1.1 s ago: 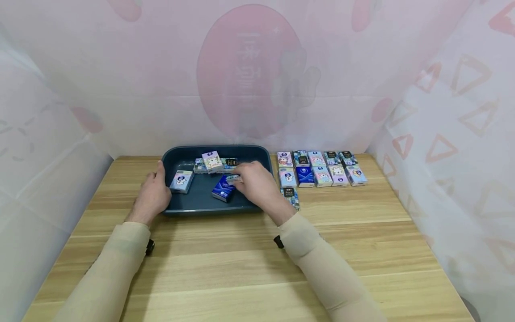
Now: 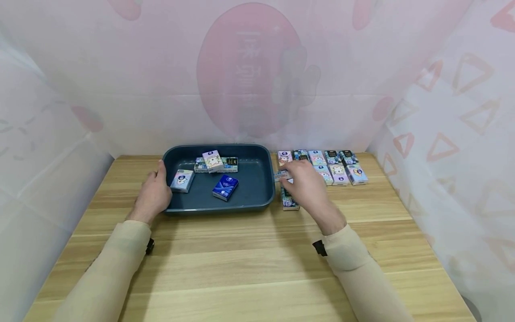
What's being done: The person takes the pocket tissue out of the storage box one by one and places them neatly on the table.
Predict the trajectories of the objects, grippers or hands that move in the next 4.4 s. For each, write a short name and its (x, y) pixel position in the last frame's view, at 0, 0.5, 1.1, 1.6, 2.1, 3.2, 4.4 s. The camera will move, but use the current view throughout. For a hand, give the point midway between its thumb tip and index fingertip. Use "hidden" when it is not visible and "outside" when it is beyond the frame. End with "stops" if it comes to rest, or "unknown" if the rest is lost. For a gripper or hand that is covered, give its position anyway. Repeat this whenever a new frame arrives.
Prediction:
black and blue floral tissue pack: (282, 175) (300, 180) (306, 186) (304, 190) (304, 193) (310, 197) (310, 197)
right hand: (274, 175) (291, 180) (298, 186) (294, 192) (298, 197) (284, 189) (212, 187)

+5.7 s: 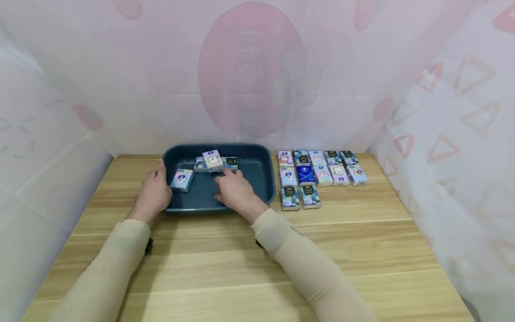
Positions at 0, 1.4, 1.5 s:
right hand: (209, 191) (239, 182) (244, 181)

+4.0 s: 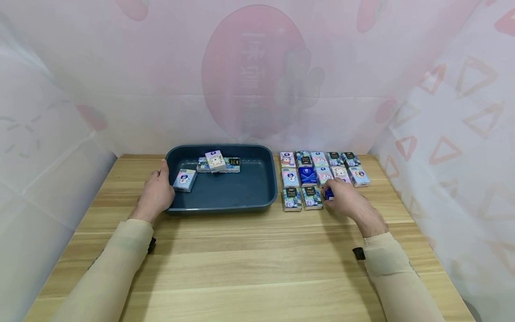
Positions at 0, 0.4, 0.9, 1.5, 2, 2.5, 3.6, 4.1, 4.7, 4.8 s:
right hand: (317, 197) (316, 200) (318, 200) (294, 186) (262, 178) (233, 171) (201, 169) (203, 169) (208, 166) (207, 167)

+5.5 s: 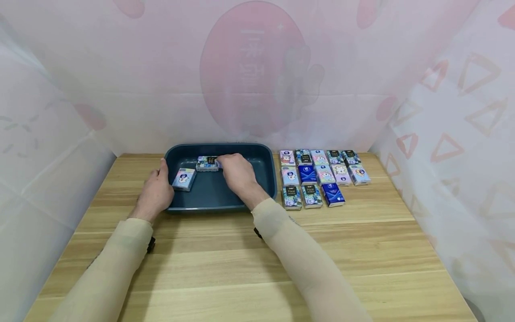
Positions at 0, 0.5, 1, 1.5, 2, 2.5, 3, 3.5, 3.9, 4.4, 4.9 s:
lilac cartoon tissue pack: (220, 162) (230, 163) (251, 162) (273, 162) (296, 164) (321, 171) (338, 180) (347, 185) (349, 190) stops
right hand: (215, 163) (229, 162) (247, 162) (268, 163) (293, 164) (318, 171) (334, 180) (342, 185) (340, 191) stops

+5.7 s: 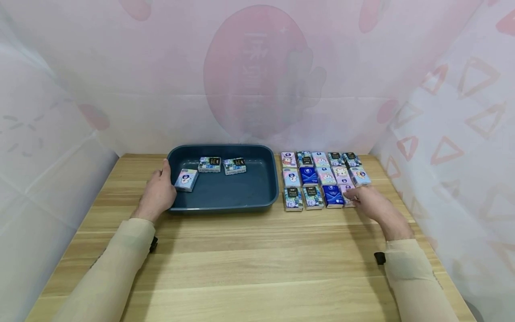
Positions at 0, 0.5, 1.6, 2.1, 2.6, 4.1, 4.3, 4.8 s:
black and blue floral tissue pack: (234, 165) (234, 165) (234, 165) (234, 165) (233, 163) hidden hidden (240, 175)
right hand: (341, 200) (311, 189) (243, 172) (225, 169) (218, 172) (226, 182) (230, 181) (236, 175)

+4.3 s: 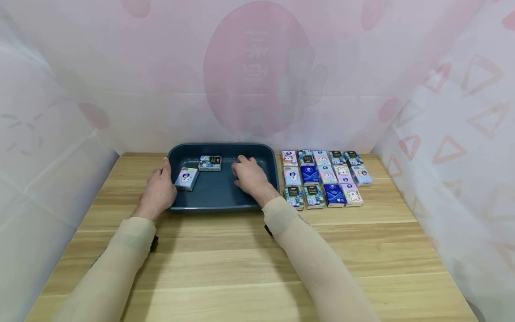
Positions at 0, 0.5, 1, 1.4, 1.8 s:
black and blue floral tissue pack: hidden (240, 174) (253, 169) (267, 165) (285, 164)
right hand: (230, 180) (236, 173) (246, 168) (260, 166) (277, 163)

